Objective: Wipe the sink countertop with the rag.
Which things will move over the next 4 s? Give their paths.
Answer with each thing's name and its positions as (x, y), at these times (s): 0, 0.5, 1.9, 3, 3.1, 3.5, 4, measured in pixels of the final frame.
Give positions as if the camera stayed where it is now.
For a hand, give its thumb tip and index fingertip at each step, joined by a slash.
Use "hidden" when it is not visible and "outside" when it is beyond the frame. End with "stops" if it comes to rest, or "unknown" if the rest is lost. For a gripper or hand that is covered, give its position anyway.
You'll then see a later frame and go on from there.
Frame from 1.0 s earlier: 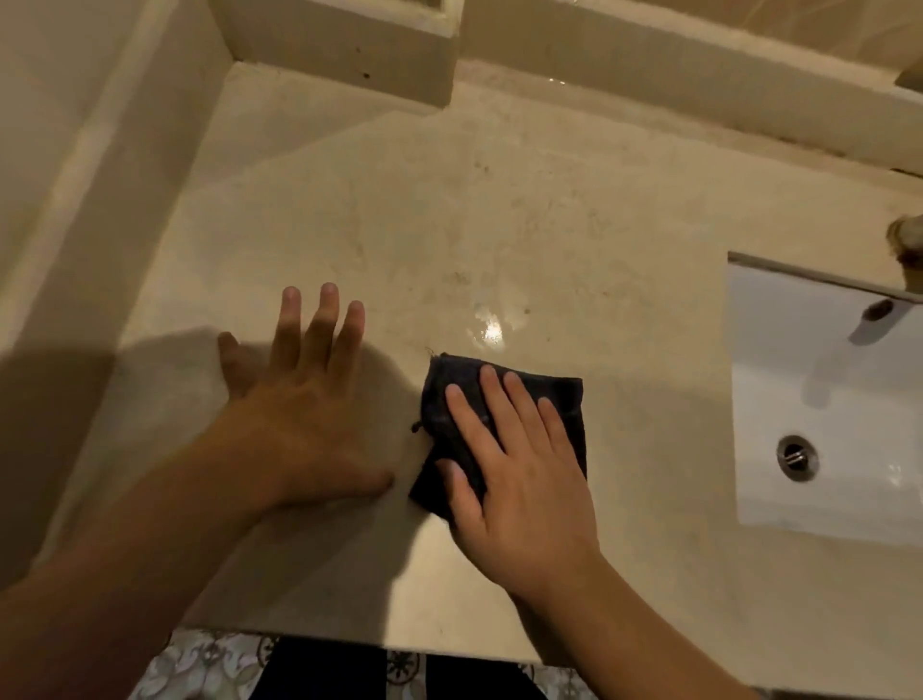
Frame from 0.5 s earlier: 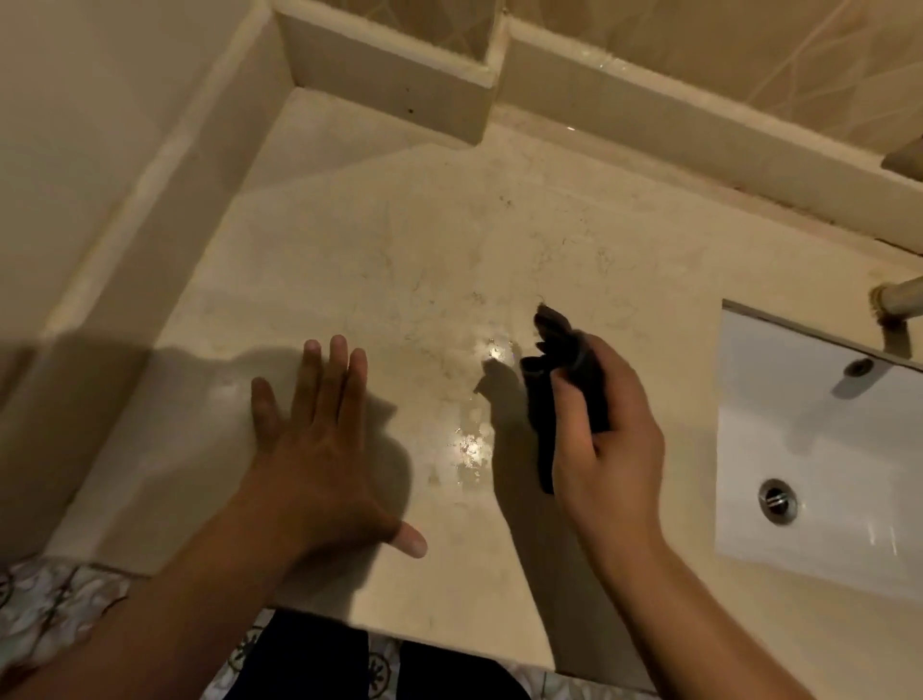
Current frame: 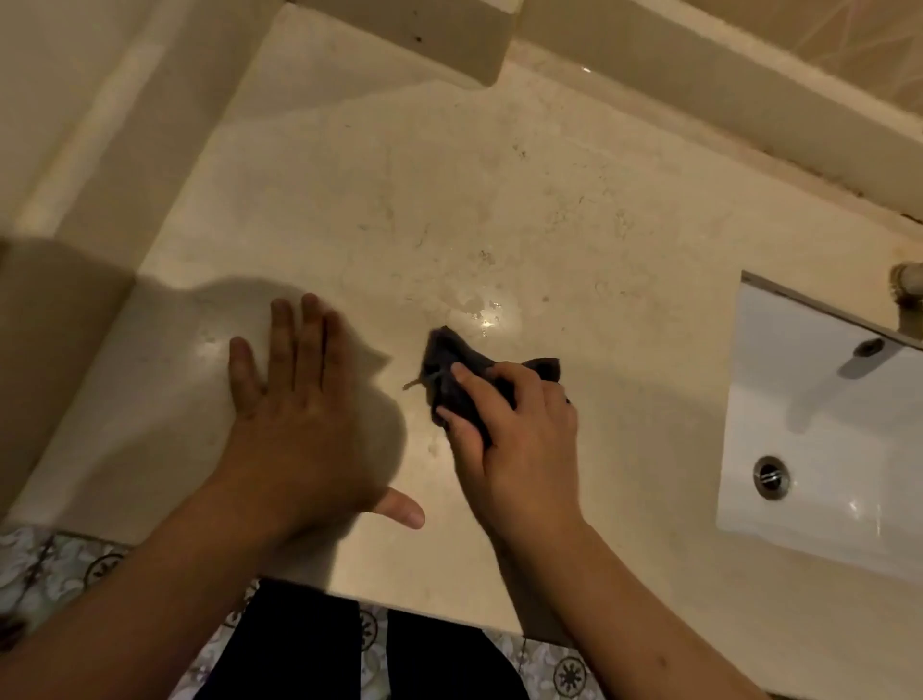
dark rag: (479, 381) (651, 342) (448, 397) (634, 551) (591, 557) (666, 502) (593, 533)
left hand: (435, 513)/(331, 324) (488, 495)/(365, 303) (494, 558)/(374, 363) (643, 651)/(495, 487) (643, 657)/(501, 487) (637, 658)/(493, 486) (614, 647)/(495, 493)
right hand: (452, 412)/(462, 367) (654, 298)/(669, 276) (436, 365)/(448, 349) (623, 550)/(619, 498) (585, 565)/(582, 514) (667, 492)/(670, 455) (592, 564)/(598, 485)

